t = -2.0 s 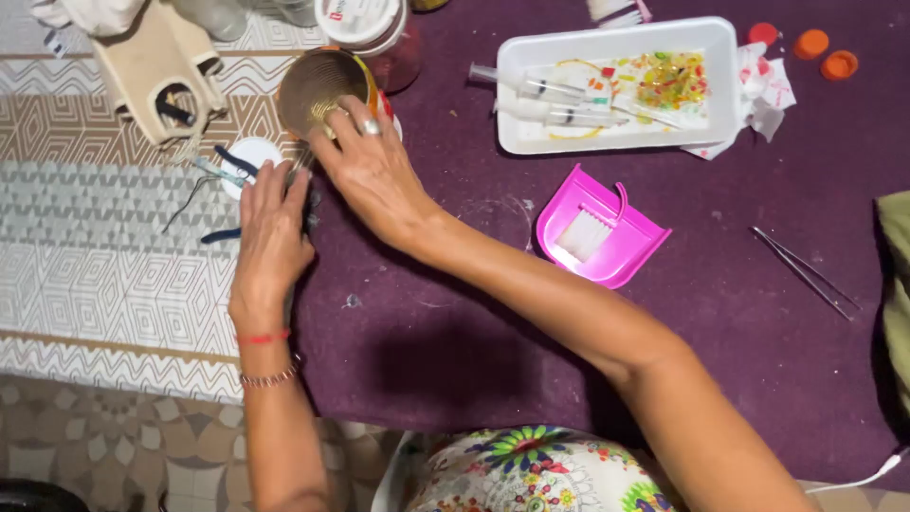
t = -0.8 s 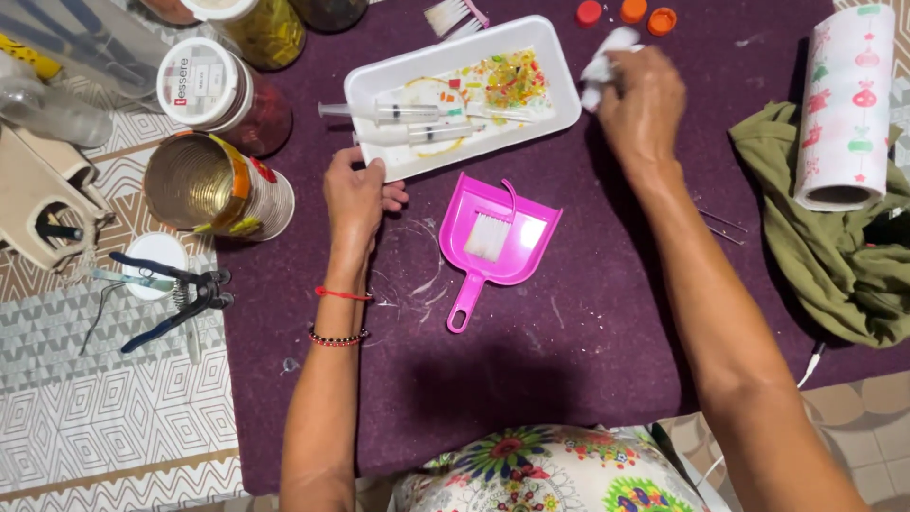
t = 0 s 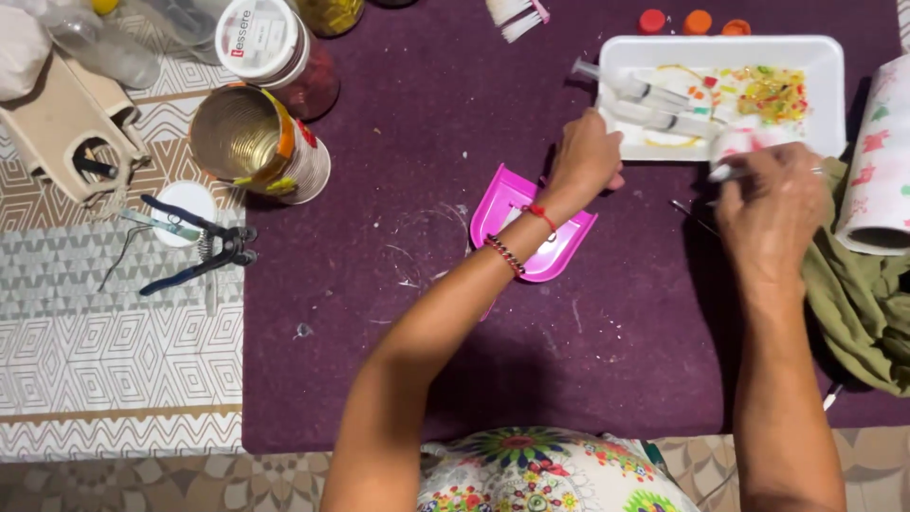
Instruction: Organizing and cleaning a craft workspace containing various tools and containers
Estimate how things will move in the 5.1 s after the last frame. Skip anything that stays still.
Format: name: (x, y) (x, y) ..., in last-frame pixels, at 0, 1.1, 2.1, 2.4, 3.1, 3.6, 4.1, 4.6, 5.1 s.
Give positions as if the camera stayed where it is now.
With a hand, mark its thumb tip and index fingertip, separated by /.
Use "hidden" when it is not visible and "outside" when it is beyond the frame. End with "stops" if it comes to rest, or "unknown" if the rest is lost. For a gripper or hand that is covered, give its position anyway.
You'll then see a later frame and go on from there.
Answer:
pink dustpan: (529, 228) (514, 230) (443, 142) (461, 95) (483, 61) (461, 117) (444, 198) (436, 233) (403, 242)
small pink brush with curved handle: hidden (518, 239) outside outside outside outside (464, 78) (440, 188) (388, 174)
crumpled printed paper towel: (746, 146) (717, 165) stops
left hand: (618, 134)/(613, 144) (511, 298)/(487, 257) (445, 193)/(431, 178) (459, 143)/(453, 125) (468, 102)/(474, 101) (443, 161)/(445, 156) (441, 253)/(426, 226) (435, 289)/(418, 260) (407, 301)/(384, 274)
right hand: (737, 182)/(737, 154) (520, 232)/(526, 175) outside outside unknown

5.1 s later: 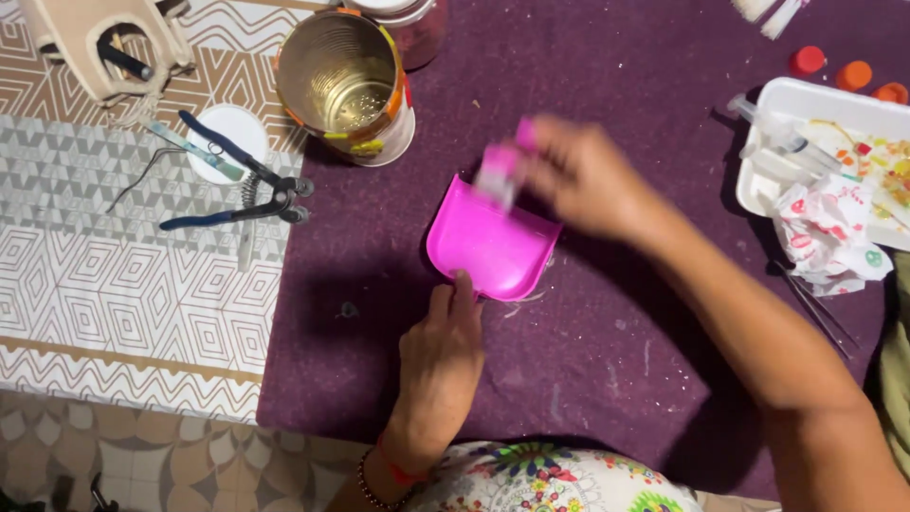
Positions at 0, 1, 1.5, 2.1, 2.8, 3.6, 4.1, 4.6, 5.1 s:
pink dustpan: (492, 243) (489, 248) (467, 279) (468, 340) (479, 363) (389, 336) (394, 336) stops
small pink brush with curved handle: (502, 166) (484, 210) (454, 247) (501, 293) (631, 241) (364, 252) (376, 250) (375, 292) (367, 306)
left hand: (480, 307)/(461, 272) (480, 307)/(464, 277) (465, 341)/(446, 309) (449, 406)/(434, 372) (439, 422)/(439, 388) (385, 405)/(359, 374) (391, 406)/(365, 375) stops
right hand: (520, 159)/(510, 157) (490, 189)/(469, 185) (470, 228)/(458, 222) (526, 293)/(515, 287) (638, 274)/(635, 253) (375, 255)/(363, 250) (387, 243)/(371, 235) (383, 275)/(377, 272) (377, 296)/(361, 292)

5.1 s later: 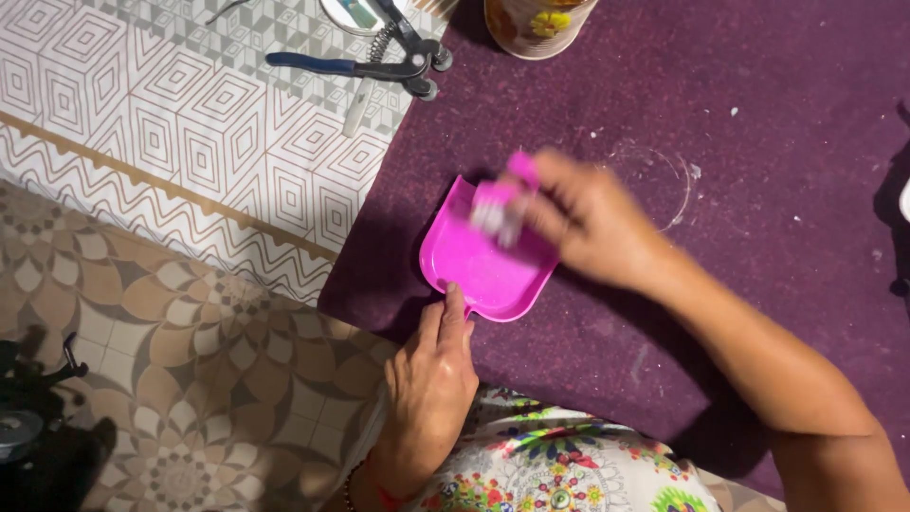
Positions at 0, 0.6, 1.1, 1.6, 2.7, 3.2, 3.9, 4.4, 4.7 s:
pink dustpan: (488, 256) (487, 258) (429, 316) (432, 320) (516, 334) (514, 334) (579, 373) (605, 380) (668, 395)
small pink brush with curved handle: (498, 202) (560, 106) (455, 262) (463, 260) (636, 248) (566, 336) (785, 343) (732, 389) (904, 412)
left hand: (470, 325)/(451, 286) (458, 335)/(446, 296) (397, 382)/(389, 347) (397, 386)/(390, 353) (468, 399)/(473, 356) (472, 397)/(479, 358) (511, 397)/(542, 368) (531, 402)/(561, 373) (565, 389)/(630, 380)
right hand: (514, 193)/(494, 185) (566, 123)/(556, 119) (476, 258)/(453, 248) (495, 265)/(474, 267) (661, 271)/(645, 266) (610, 340)/(586, 325) (795, 376)/(778, 353) (758, 421)/(728, 417) (881, 434)/(888, 419)

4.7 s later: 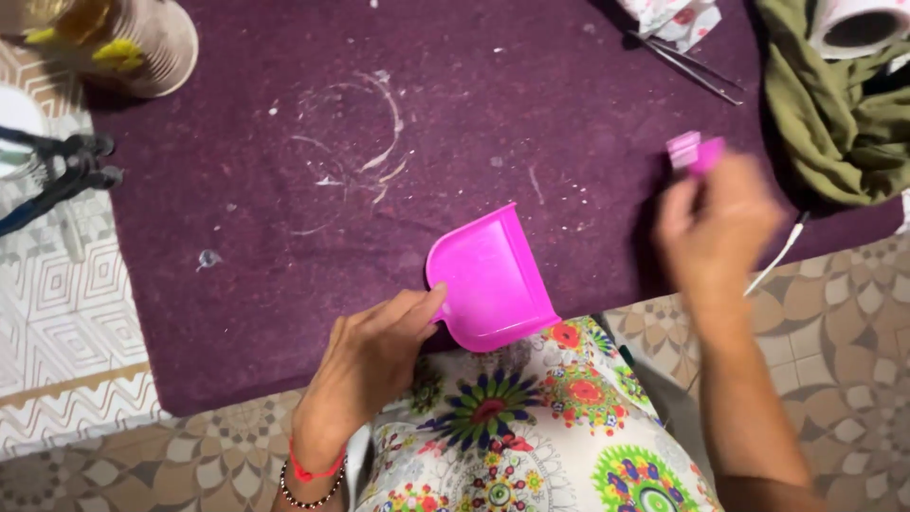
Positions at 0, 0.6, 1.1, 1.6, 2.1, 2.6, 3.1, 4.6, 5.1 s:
pink dustpan: (489, 282) (519, 271) (586, 224) (605, 214) (597, 214) (584, 37) outside hidden (567, 10)
small pink brush with curved handle: (688, 151) (683, 198) (769, 139) (807, 120) (767, 128) outside outside outside (667, 77)
crumpled printed paper towel: (673, 18) (673, 18) (673, 18) (673, 18) (673, 18) (673, 18) outside (507, 75) (507, 75)
left hand: (399, 340)/(442, 294) (450, 310)/(474, 278) (508, 265)/(538, 227) (535, 263)/(558, 221) (534, 260)/(553, 222) (510, 112)/(528, 55) outside unknown
right hand: (687, 183)/(681, 166) (690, 234)/(673, 209) (780, 165)/(776, 139) (798, 145)/(792, 120) (764, 159)/(750, 132) outside outside outside (684, 79)/(722, 74)

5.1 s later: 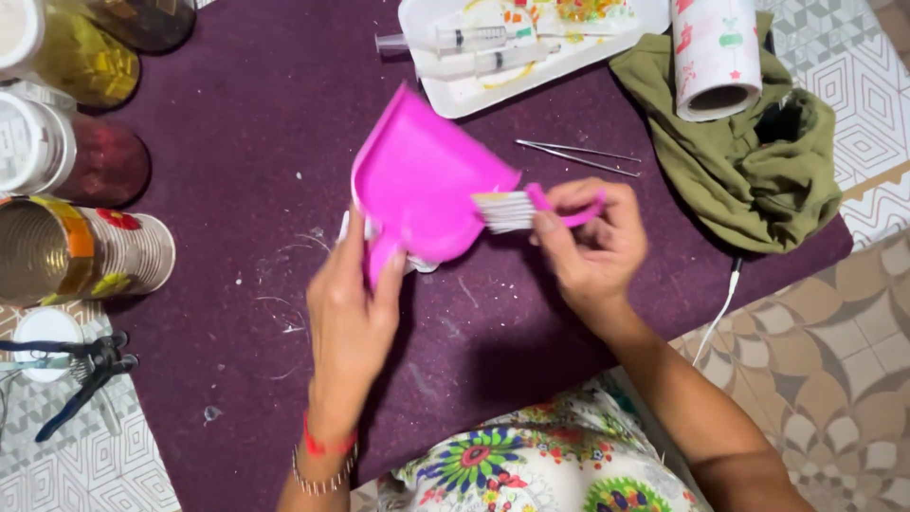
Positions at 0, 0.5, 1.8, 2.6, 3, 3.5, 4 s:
pink dustpan: (427, 178) (493, 278) (545, 227) (535, 230) (534, 233) (530, 233) (514, 261)
small pink brush with curved handle: (529, 208) (567, 161) (572, 123) (542, 197) (576, 192) (554, 239) (542, 206)
metal tweezers: (579, 155) (536, 146) (436, 170) stops
left hand: (397, 250)/(359, 193) (458, 341)/(426, 289) (524, 289)/(487, 237) (517, 283)/(481, 237) (493, 291)/(480, 231) (504, 294)/(479, 238) (485, 316)/(456, 267)
right hand: (545, 205)/(575, 196) (590, 159)/(581, 151) (574, 126)/(581, 133) (539, 184)/(549, 192) (580, 196)/(582, 194) (549, 234)/(547, 237) (552, 215)/(535, 207)

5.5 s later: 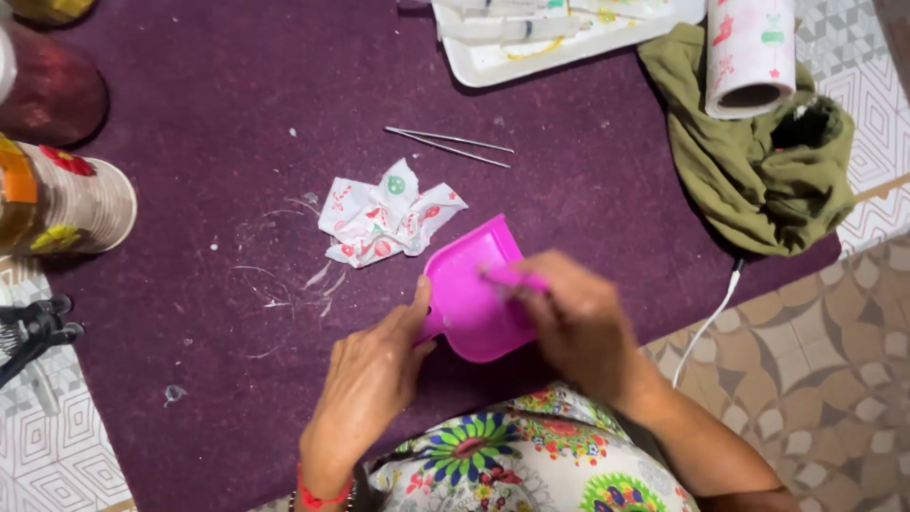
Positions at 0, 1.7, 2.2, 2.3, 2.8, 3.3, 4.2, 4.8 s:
pink dustpan: (479, 292) outside outside outside outside outside (263, 143) (257, 129)
small pink brush with curved handle: (509, 279) outside outside outside outside outside (364, 97) (380, 115)
left hand: (432, 349)/(429, 280) (404, 17)/outside unknown
right hand: (535, 278)/(509, 261) outside outside outside outside outside (399, 98)/(423, 76) (396, 162)/(402, 159)

